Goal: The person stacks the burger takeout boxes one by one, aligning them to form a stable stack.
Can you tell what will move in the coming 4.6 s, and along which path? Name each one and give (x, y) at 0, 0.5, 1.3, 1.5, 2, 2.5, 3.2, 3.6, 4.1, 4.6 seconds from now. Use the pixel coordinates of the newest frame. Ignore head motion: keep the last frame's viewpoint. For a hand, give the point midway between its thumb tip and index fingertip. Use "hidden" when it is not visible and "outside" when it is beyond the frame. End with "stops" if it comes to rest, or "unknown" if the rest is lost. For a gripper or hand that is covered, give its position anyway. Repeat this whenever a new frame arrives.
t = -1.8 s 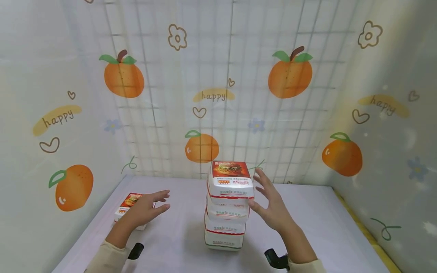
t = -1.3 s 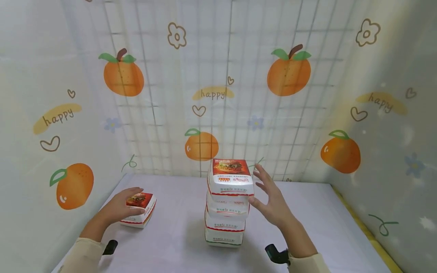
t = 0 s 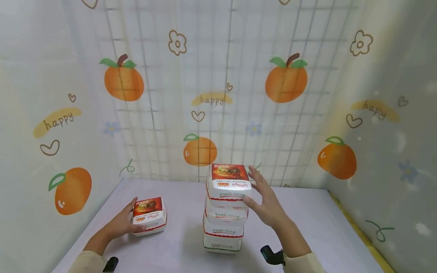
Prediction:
white and red burger box: (149, 216) (153, 218) (155, 204) (158, 194) (164, 179) (168, 161) (184, 147) (198, 147) (217, 152) (230, 157)
left hand: (159, 209) (164, 213) (165, 200) (167, 192) (172, 178) (176, 160) (193, 148) (205, 147) (221, 148) (233, 152)

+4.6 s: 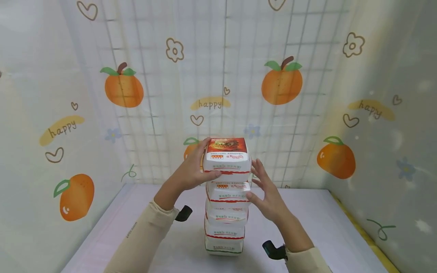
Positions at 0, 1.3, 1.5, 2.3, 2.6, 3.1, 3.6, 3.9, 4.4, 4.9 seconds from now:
white and red burger box: (227, 158) (230, 161) (230, 161) (230, 162) (230, 162) (229, 163) (229, 162) (229, 161) (232, 162) (233, 164)

